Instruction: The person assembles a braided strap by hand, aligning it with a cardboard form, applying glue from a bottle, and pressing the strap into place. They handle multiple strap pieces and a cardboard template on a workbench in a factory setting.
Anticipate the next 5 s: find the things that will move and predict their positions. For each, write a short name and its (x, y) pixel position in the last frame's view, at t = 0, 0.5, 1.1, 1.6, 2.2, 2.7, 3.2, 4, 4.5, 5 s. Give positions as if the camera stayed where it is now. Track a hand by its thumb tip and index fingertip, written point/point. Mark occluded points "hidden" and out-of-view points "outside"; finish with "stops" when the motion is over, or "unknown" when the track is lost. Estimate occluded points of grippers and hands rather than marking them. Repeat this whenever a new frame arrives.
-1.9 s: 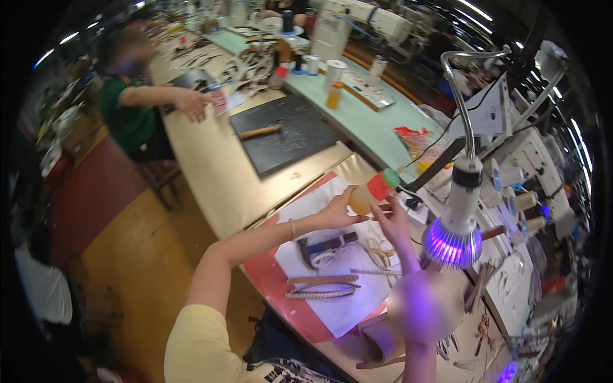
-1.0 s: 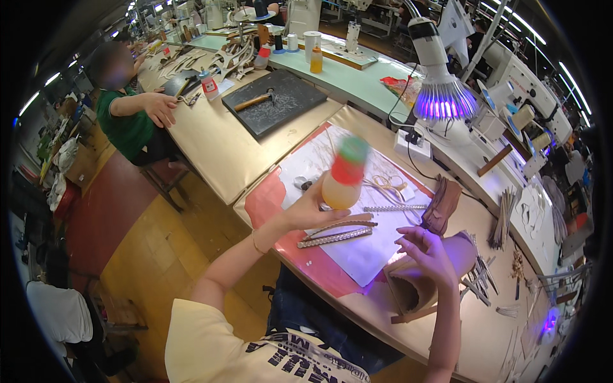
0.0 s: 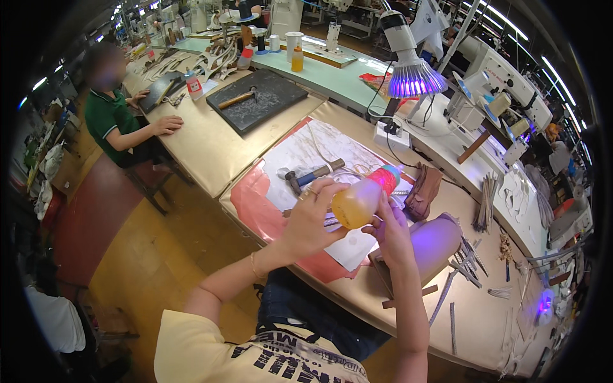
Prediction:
glue bottle with green top and red label: (366, 197) (320, 156) (346, 96) (361, 101) (365, 105) stops
left hand: (348, 228)/(345, 186) (324, 186)/(308, 150) (349, 120)/(337, 99) (359, 124)/(349, 100) (326, 100)/(326, 97) (356, 204)/(363, 199) (379, 238)/(385, 231) (330, 175)/(332, 169) (335, 184)/(340, 180) (349, 183)/(351, 177)
right hand: (381, 196)/(374, 194) (386, 253)/(393, 238) (428, 243)/(428, 243) (432, 244)/(432, 247) (429, 248)/(432, 247) (424, 247)/(428, 246) (440, 279)/(456, 262) (557, 233)/(582, 180) unknown

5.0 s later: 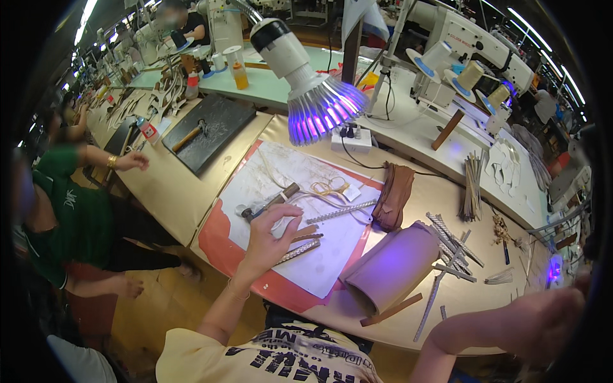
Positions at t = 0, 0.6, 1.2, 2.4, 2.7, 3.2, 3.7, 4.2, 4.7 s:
brown leather strip: (392, 310) (392, 310) (392, 310) (417, 277) (398, 244) (404, 269) (389, 263) stops
left hand: (296, 219)/(298, 212) (357, 263)/(358, 245) (345, 268)/(349, 254) (396, 300)/(406, 272) (367, 258)/(371, 250) (373, 253)/(373, 251) (351, 274)/(353, 265) (305, 252)/(302, 232) (299, 253)/(296, 245)

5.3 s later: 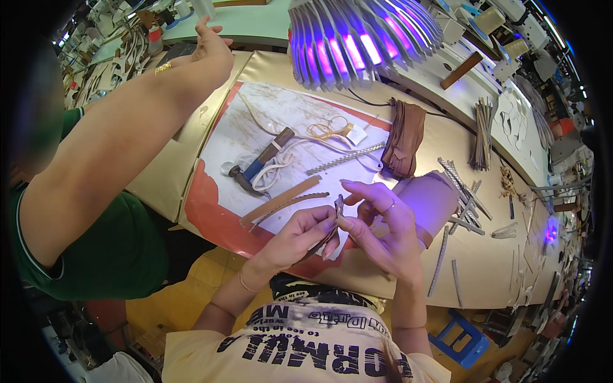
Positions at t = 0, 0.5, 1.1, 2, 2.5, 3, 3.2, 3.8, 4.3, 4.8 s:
silver braided strap with brown leather backing: (331, 228) (335, 218) (355, 205) (349, 203) (352, 217) (348, 208) (352, 211) (387, 211) (386, 202) (355, 197)
left hand: (329, 219)/(345, 227) (329, 199)/(356, 202) (347, 210)/(363, 204) (350, 185)/(355, 184) (356, 204)/(359, 192) (349, 165)/(352, 169) (350, 164)/(354, 171) (382, 206)/(384, 167) (374, 210)/(380, 190) (348, 189)/(365, 197)
right hand: (343, 220)/(343, 188) (358, 214)/(364, 201) (375, 199)/(375, 185) (375, 226)/(384, 221) (352, 244)/(376, 219) (358, 246)/(354, 237) (362, 247)/(361, 240) (419, 207)/(428, 200) (396, 195)/(401, 171) (374, 208)/(380, 194)

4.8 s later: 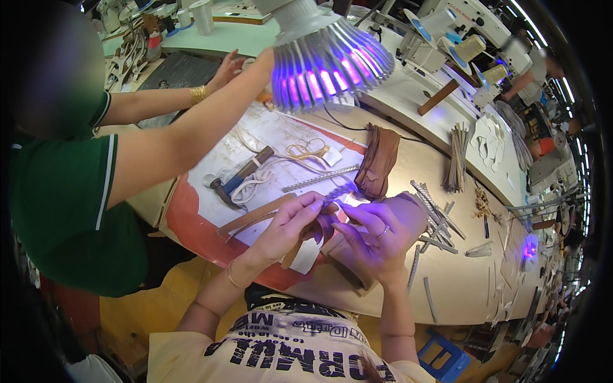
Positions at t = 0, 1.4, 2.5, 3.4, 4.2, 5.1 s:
silver braided strap with brown leather backing: (323, 209) (350, 234) (347, 234) (347, 230) (343, 241) (332, 236)
left hand: (319, 203)/(335, 212) (326, 248)/(353, 226) (335, 248)/(351, 242) (339, 243)/(345, 236) (341, 253)/(346, 245) (330, 245)/(335, 242)
right hand: (343, 222)/(348, 208) (355, 238)/(384, 215) (354, 234)/(362, 224) (352, 232)/(354, 222) (358, 231)/(361, 220) (348, 229)/(351, 201)

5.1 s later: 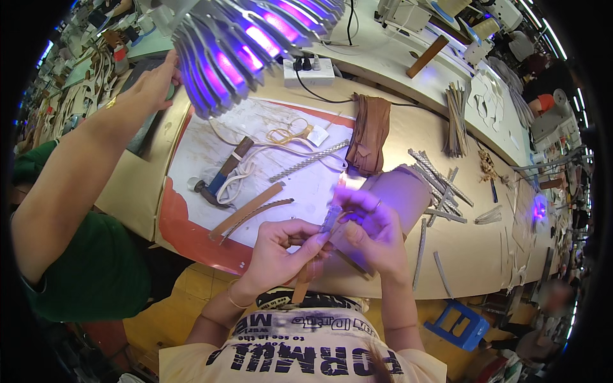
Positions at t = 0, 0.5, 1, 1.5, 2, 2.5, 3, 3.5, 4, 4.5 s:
silver braided strap with brown leather backing: (325, 228) (325, 235) (317, 234) (320, 224) (320, 230) (315, 225) (300, 216) (286, 215) stops
left hand: (323, 239)/(329, 234) (328, 235)/(334, 235) (315, 215)/(329, 228) (320, 219)/(330, 219) (311, 234)/(329, 226) (307, 249)/(315, 220) (294, 233)/(295, 209) (187, 164)/(195, 157) (177, 140)/(181, 132) (154, 156)/(149, 153)
right hand: (339, 222)/(339, 188) (329, 211)/(326, 214) (330, 195)/(325, 204) (327, 207)/(327, 209) (330, 205)/(332, 209) (334, 209)/(341, 197) (280, 147)/(283, 130) (233, 110)/(240, 85) (224, 86)/(248, 55) (222, 82)/(245, 56)

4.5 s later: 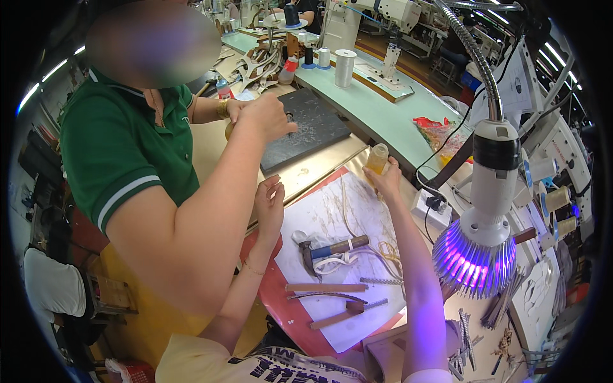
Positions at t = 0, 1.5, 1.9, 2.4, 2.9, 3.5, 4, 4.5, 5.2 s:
brown leather strip: (409, 354) (409, 354) (409, 354) (409, 354) (409, 354) (409, 354) (409, 354) (412, 365) (412, 367)
left hand: (281, 186)/(277, 178) (366, 330)/(373, 321) (373, 336)/(380, 328) (374, 338)/(382, 332) (362, 326)/(368, 322) (395, 367)/(416, 352) (389, 366)/(413, 352) (388, 365)/(412, 352) (382, 369)/(404, 355)
right hand: (365, 169)/(393, 158) (445, 343)/(452, 327) (453, 337)/(458, 324) (454, 338)/(459, 326) (450, 338)/(455, 326) (453, 344)/(456, 336) (417, 371)/(413, 364) (428, 379)/(411, 378) (417, 381)/(433, 376)

